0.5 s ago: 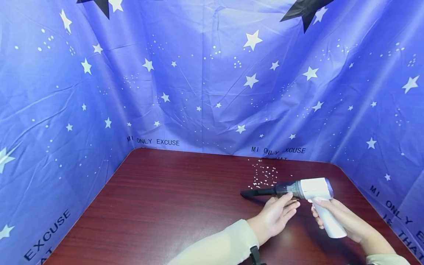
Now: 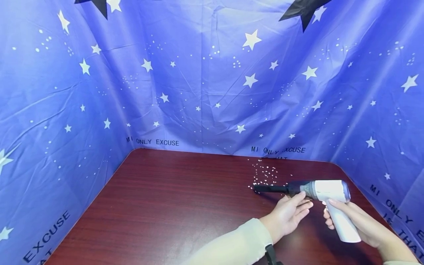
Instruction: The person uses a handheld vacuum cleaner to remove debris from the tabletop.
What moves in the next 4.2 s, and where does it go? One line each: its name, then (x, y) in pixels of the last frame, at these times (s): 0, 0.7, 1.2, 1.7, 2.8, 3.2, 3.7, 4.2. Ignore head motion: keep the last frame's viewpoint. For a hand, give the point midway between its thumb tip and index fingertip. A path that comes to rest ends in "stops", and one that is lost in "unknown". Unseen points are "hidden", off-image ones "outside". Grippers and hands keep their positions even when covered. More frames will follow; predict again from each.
white handheld vacuum cleaner with black nozzle: (321, 191) (326, 197) (319, 198) (316, 194) (319, 194) (317, 191) (313, 188) (306, 184)
left hand: (306, 196) (313, 200) (305, 200) (304, 196) (306, 194) (306, 190) (303, 188) (297, 182)
right hand: (333, 207) (337, 215) (329, 215) (326, 211) (328, 210) (324, 207) (319, 203) (310, 196)

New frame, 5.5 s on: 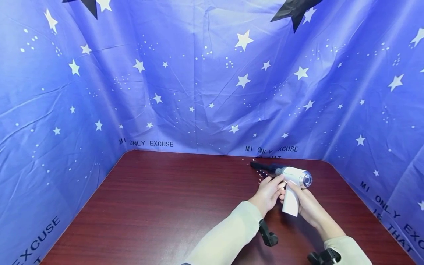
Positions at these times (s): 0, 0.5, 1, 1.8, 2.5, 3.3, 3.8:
white handheld vacuum cleaner with black nozzle: (290, 175) (289, 175) (288, 175) (280, 171) (307, 180) (307, 182) (303, 181)
left hand: (286, 176) (283, 173) (280, 173) (270, 171) (295, 179) (296, 180) (292, 181)
right hand: (290, 186) (290, 186) (287, 185) (281, 182) (311, 193) (310, 196) (307, 195)

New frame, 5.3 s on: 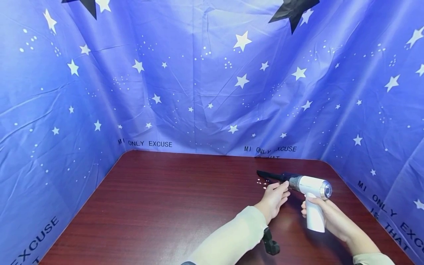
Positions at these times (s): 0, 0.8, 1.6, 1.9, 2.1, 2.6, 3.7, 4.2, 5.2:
white handheld vacuum cleaner with black nozzle: (305, 185) (312, 188) (324, 190) (327, 192) (328, 193) (328, 196) (349, 203) (346, 202) (333, 197)
left hand: (290, 185) (294, 190) (304, 191) (306, 193) (306, 195) (305, 198) (321, 208) (323, 207) (315, 196)
right hand: (313, 201) (320, 206) (333, 208) (336, 208) (338, 210) (338, 213) (359, 219) (357, 219) (341, 214)

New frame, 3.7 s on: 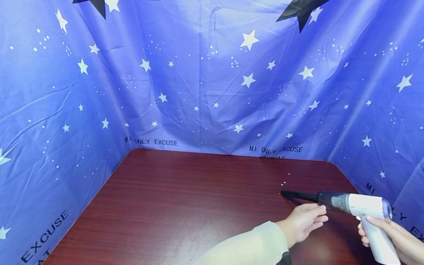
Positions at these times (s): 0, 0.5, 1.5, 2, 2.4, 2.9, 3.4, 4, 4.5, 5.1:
white handheld vacuum cleaner with black nozzle: (357, 205) (354, 204) (340, 199) (326, 192) (324, 193) (327, 191) (315, 186) (287, 179) (265, 176) (249, 179)
left hand: (327, 209) (329, 208) (321, 197) (315, 191) (311, 191) (301, 184) (290, 178) (263, 172) (240, 173) (224, 177)
right hand: (367, 222) (364, 222) (348, 216) (333, 210) (330, 210) (329, 205) (316, 198) (290, 191) (269, 193) (256, 195)

